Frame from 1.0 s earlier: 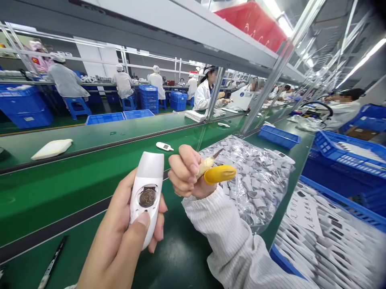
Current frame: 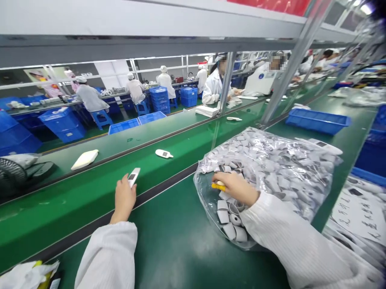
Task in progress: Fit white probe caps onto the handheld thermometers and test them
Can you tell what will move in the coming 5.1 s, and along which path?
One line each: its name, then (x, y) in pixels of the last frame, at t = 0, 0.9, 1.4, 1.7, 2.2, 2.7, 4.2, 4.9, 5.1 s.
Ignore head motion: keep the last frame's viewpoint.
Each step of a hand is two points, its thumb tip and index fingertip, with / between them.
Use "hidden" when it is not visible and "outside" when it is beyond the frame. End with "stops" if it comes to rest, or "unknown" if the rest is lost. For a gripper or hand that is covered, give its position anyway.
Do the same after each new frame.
white handheld thermometer: (133, 178) (101, 193) stops
white handheld thermometer: (163, 154) (158, 152) (139, 200) (149, 230) (160, 227) (171, 219) (170, 203) (168, 203) (167, 202)
white probe cap: hidden (223, 177) (207, 162) (183, 175) (184, 172) (166, 189) (164, 181) stops
wooden-handled pick tool: (220, 183) (228, 177) (218, 171) (203, 176) (200, 180) (203, 188) (191, 200) (196, 188) (193, 188)
left hand: (135, 180)/(131, 172) (159, 159)/(156, 157) (151, 197)/(160, 182) (151, 238)/(169, 220) (160, 237)/(166, 190) (180, 228)/(161, 177) (155, 222)/(137, 176) (181, 213)/(169, 215) (177, 212)/(165, 217)
right hand: (215, 183)/(212, 184) (227, 179)/(218, 175) (211, 158)/(207, 151) (189, 167)/(183, 155) (202, 158)/(198, 159) (169, 187)/(164, 174) (188, 176)/(157, 165) (159, 187)/(155, 171) (158, 186)/(155, 171)

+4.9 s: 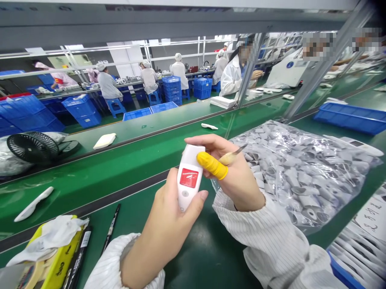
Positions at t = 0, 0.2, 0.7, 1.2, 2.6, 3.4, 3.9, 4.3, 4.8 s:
white handheld thermometer: (189, 178) (189, 178) (189, 169) (165, 163) (175, 169) (179, 166) (176, 168) (177, 160) (132, 163)
white probe cap: (194, 154) (194, 153) (199, 148) (161, 137) (178, 144) (180, 146) (176, 145) (184, 150) (135, 160)
wooden-handled pick tool: (228, 159) (225, 158) (220, 158) (189, 165) (199, 191) (194, 161) (237, 163) (236, 174) (235, 173)
left hand: (204, 187)/(191, 189) (199, 186)/(187, 190) (190, 179)/(182, 175) (160, 156)/(166, 150) (174, 178)/(170, 142) (181, 180)/(169, 142) (176, 178)/(167, 143) (173, 170)/(169, 142) (140, 162)/(133, 159)
right hand: (192, 154)/(185, 143) (191, 154)/(185, 143) (190, 158)/(191, 132) (189, 163)/(192, 174) (182, 174)/(178, 171) (167, 181)/(184, 162) (238, 170)/(235, 170) (239, 173)/(236, 170) (232, 172)/(232, 166)

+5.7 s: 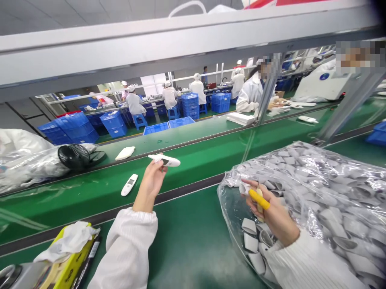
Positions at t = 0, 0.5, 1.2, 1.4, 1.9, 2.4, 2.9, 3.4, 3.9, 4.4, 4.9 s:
white handheld thermometer: (165, 161) (150, 211) (176, 218) (176, 219) (175, 214) (176, 214) (151, 204) (153, 205) (159, 203) (163, 201) (165, 210)
white probe cap: (245, 188) (216, 173) (201, 179) (201, 180) (200, 178) (198, 178) (170, 163) (176, 166) (179, 167) (178, 167) (188, 175)
wooden-handled pick tool: (259, 197) (230, 191) (218, 190) (220, 192) (213, 203) (215, 197) (198, 186) (185, 196) (188, 197) (188, 198) (183, 214)
left hand: (163, 155)/(165, 155) (175, 195)/(178, 173) (200, 218)/(182, 172) (200, 220)/(183, 174) (199, 211)/(187, 197) (198, 207)/(185, 212) (163, 181)/(172, 172) (168, 188)/(173, 166) (170, 187)/(176, 169) (169, 189)/(173, 166) (175, 193)/(188, 178)
right hand: (246, 188)/(241, 183) (224, 174)/(209, 163) (193, 179)/(190, 172) (194, 178)/(190, 171) (189, 185)/(186, 167) (190, 178)/(185, 170) (192, 185)/(195, 196) (184, 192)/(191, 200) (186, 194)/(192, 202) (188, 192)/(195, 202) (182, 196)/(174, 196)

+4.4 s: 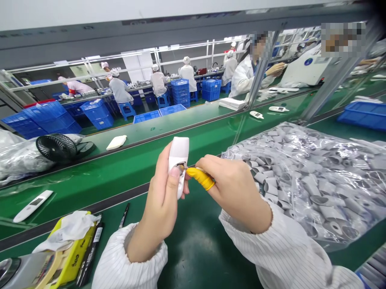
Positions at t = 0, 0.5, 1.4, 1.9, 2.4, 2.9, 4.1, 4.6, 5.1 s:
white handheld thermometer: (179, 167) (182, 175) (186, 166) (188, 167) (182, 168) (167, 154) (59, 203) stops
white probe cap: (180, 146) (191, 152) (187, 148) (188, 147) (181, 144) (172, 144) (59, 197) stops
wooden-handled pick tool: (195, 170) (195, 183) (204, 168) (208, 165) (235, 152) (188, 171) (184, 190) stops
left hand: (177, 163)/(177, 142) (181, 168)/(191, 155) (187, 179)/(180, 144) (188, 178)/(179, 144) (183, 174)/(176, 142) (167, 163)/(163, 146) (146, 285)/(147, 254) outside/(104, 276) (84, 255)/(90, 245)
right hand: (194, 166)/(200, 175) (190, 169)/(181, 170) (175, 178)/(188, 162) (187, 170)/(186, 154) (213, 144)/(210, 150) (184, 182)/(187, 174) outside/(96, 277) outside (103, 234)/(92, 252)

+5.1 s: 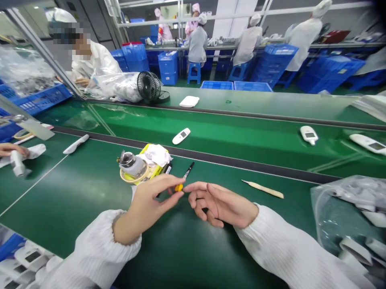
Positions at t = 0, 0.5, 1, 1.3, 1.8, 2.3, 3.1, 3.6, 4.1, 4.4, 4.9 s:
white wiping cloth: (158, 155) (158, 155) (159, 154) (160, 153) (167, 170) (174, 125) (197, 146) (150, 152) hidden hidden hidden
left hand: (179, 189)/(183, 184) (148, 153)/(152, 147) (156, 159)/(153, 155) (158, 154)/(152, 152) (166, 152)/(166, 160) (178, 111)/(169, 107) (156, 153)/(157, 148) (146, 129)/(140, 132) (191, 179)/(201, 162) (250, 201)/(265, 182) (324, 225)/(385, 208)
right hand: (204, 185)/(185, 191) (170, 166)/(172, 163) (211, 152)/(194, 160) (235, 162)/(203, 170) (165, 150)/(176, 147) (179, 104)/(188, 103) (201, 124)/(199, 140) (153, 154)/(154, 155) (199, 167)/(199, 166) (264, 195)/(241, 179) (300, 197)/(324, 196)

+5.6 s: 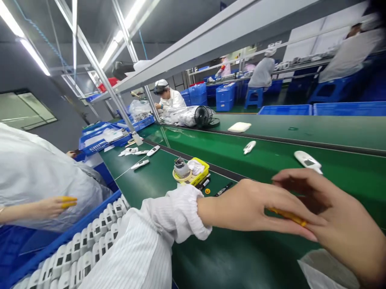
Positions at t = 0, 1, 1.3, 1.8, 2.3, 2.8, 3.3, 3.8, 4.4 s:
white handheld thermometer: (249, 147) (236, 141) (254, 149) (261, 211) hidden hidden hidden (344, 252) (344, 252)
white handheld thermometer: (308, 162) (276, 155) (275, 186) (364, 259) stops
left hand: (312, 237)/(318, 235) (245, 144)/(241, 141) (261, 154)/(257, 151) (261, 217)/(268, 222) outside (340, 212)/(360, 235) outside unknown
right hand: (272, 199)/(278, 182) (268, 162)/(270, 158) (283, 203)/(268, 200) (328, 220)/(343, 228) unknown

